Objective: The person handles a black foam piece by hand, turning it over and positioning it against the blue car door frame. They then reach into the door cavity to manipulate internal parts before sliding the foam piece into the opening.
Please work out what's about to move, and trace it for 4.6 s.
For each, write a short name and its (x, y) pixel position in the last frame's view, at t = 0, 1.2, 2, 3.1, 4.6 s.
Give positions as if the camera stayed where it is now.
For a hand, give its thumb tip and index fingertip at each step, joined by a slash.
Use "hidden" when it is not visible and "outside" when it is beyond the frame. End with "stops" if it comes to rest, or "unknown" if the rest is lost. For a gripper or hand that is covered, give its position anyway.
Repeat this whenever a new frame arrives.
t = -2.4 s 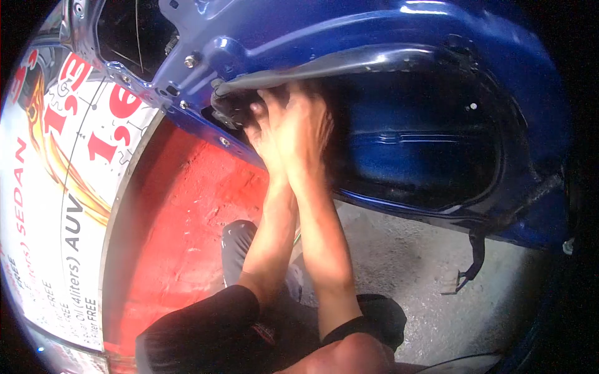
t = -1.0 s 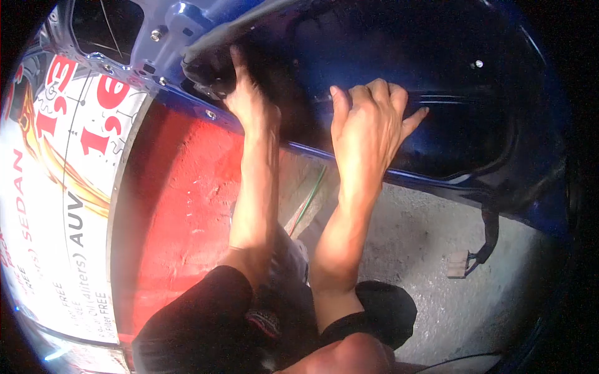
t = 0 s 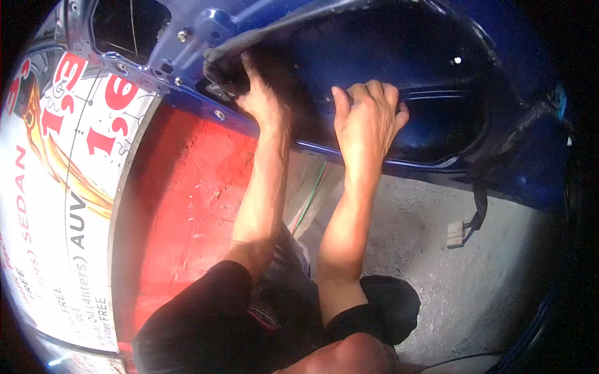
black foam piece: (292, 93) (284, 91) (284, 82) (306, 86) (294, 131)
left hand: (247, 55)/(239, 61) (239, 57)/(239, 57) (278, 108)/(263, 91) (286, 133)/(277, 110) (301, 150)/(299, 146)
right hand: (339, 90)/(354, 96) (335, 91)/(350, 99) (329, 129)/(339, 116) (337, 133)/(343, 124) (341, 148)/(346, 128)

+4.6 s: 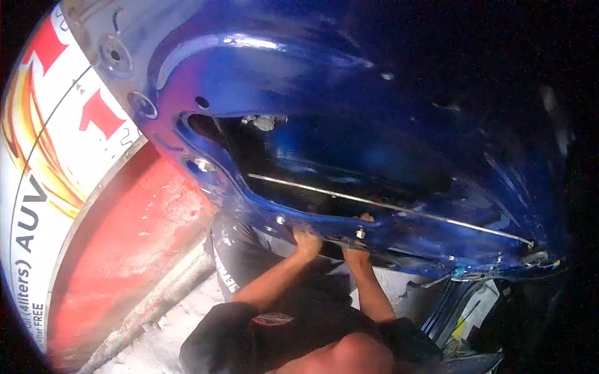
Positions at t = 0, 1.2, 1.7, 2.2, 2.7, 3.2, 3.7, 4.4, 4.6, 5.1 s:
black foam piece: (314, 201) (292, 196) (300, 190) (347, 200) (329, 192) (318, 192) (319, 193) (318, 180) (312, 178) (298, 154)
left hand: (318, 220)/(314, 213) (315, 222)/(297, 213) (308, 219)/(302, 208) (326, 223)/(325, 221) (316, 210)/(303, 203) (318, 215)/(301, 194) (305, 212)/(307, 207) (315, 220)/(308, 218) (313, 220)/(308, 215) (319, 216)/(312, 211)
right hand: (344, 227)/(352, 218) (340, 227)/(347, 219) (341, 233)/(348, 225) (342, 231)/(350, 223) (341, 233)/(345, 227) (340, 234)/(345, 228) (332, 239)/(337, 230) (342, 214)/(352, 203) (342, 202)/(356, 186) (301, 167)/(323, 145)

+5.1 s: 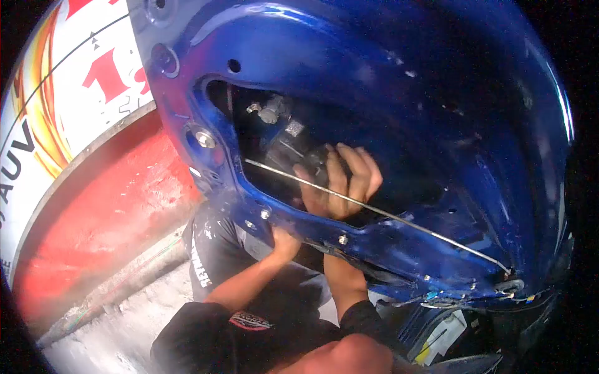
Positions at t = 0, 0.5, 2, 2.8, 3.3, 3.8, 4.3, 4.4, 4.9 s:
black foam piece: (295, 157) (285, 157) (288, 148) (283, 146) (283, 148) (277, 146) stops
left hand: (302, 223)/(296, 216) (299, 221)/(295, 215) (299, 208)/(293, 185) (301, 208)/(287, 190) (301, 211)/(291, 197) (298, 211)/(286, 195) (297, 204)/(286, 200) (294, 205)/(286, 202) (289, 211)/(280, 205)
right hand: (302, 167)/(328, 149) (294, 163)/(308, 152) (323, 245)/(330, 247) (325, 248)/(331, 248) (325, 248)/(329, 254) (324, 250)/(330, 250) stops

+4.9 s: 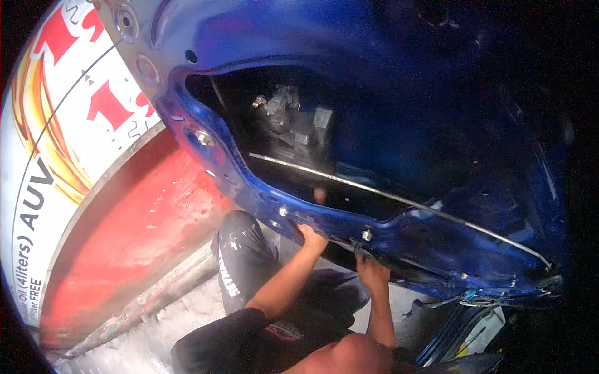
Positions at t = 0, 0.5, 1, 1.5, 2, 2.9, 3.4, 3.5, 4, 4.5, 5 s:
black foam piece: (298, 150) (291, 148) (297, 143) (306, 138) (310, 140) (289, 127) (293, 133) (292, 133) (292, 138) (301, 143) (303, 144)
left hand: (317, 212)/(309, 207) (322, 206)/(312, 197) (321, 202)/(313, 185) (322, 203)/(316, 184) (328, 206)/(326, 195) (326, 202)/(322, 191) (332, 205)/(325, 190) (331, 205)/(325, 190) stops
right hand: (356, 256)/(363, 250) (356, 255)/(365, 250) (356, 251)/(364, 254) (364, 229)/(369, 219) (298, 165)/(306, 118) (277, 135)/(288, 95) (275, 130)/(287, 109) (275, 132)/(289, 111) (285, 136)/(302, 122) (300, 139)/(319, 127) (293, 149)/(307, 110)

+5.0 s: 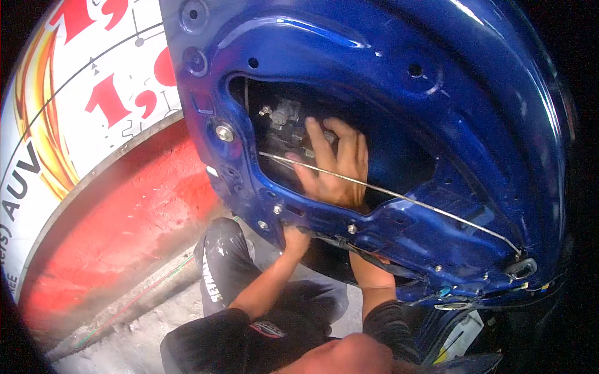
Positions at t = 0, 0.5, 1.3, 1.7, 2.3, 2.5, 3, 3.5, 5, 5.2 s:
black foam piece: (294, 157) (288, 155) (291, 154) (287, 152) (282, 148) (283, 149) (287, 155) (290, 158) (296, 154) (295, 151)
left hand: (310, 218)/(307, 206) (307, 216)/(304, 207) (306, 215)/(300, 202) (308, 201)/(295, 196) (303, 212)/(294, 195) (307, 211)/(294, 193) (298, 210)/(288, 196) (293, 212)/(292, 205) (306, 206)/(305, 200) (304, 204)/(302, 198)
right hand: (292, 160)/(309, 127) (286, 159)/(306, 125) (303, 167)/(322, 137) (340, 228)/(348, 219) (323, 247)/(327, 243) (323, 245)/(328, 239) (325, 242)/(328, 238) (315, 247)/(317, 241) (316, 251)/(319, 249) (316, 250)/(320, 250)

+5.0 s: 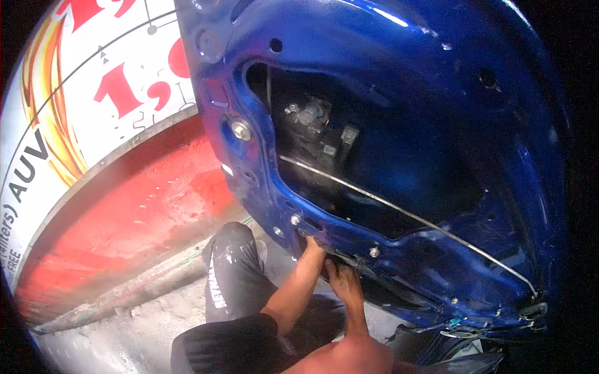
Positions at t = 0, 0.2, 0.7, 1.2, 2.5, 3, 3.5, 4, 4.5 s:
black foam piece: (320, 159) (318, 156) (309, 148) (306, 137) (346, 117) (357, 209) (345, 205) (338, 194) (338, 197)
left hand: (325, 215)/(324, 209) (323, 213)/(322, 207) (314, 205)/(312, 199) (315, 201)/(312, 195) (322, 273)/(332, 255) (377, 184)/(387, 176) (343, 131)/(362, 113) (331, 106)/(335, 101) (366, 130)/(360, 112)
right hand: (329, 266)/(333, 262) (329, 264)/(334, 264) (329, 260)/(335, 271) (336, 253)/(337, 253) (335, 196)/(335, 191) (335, 196)/(339, 189) (331, 192)/(336, 179) (318, 187)/(321, 178) (345, 218)/(346, 214)

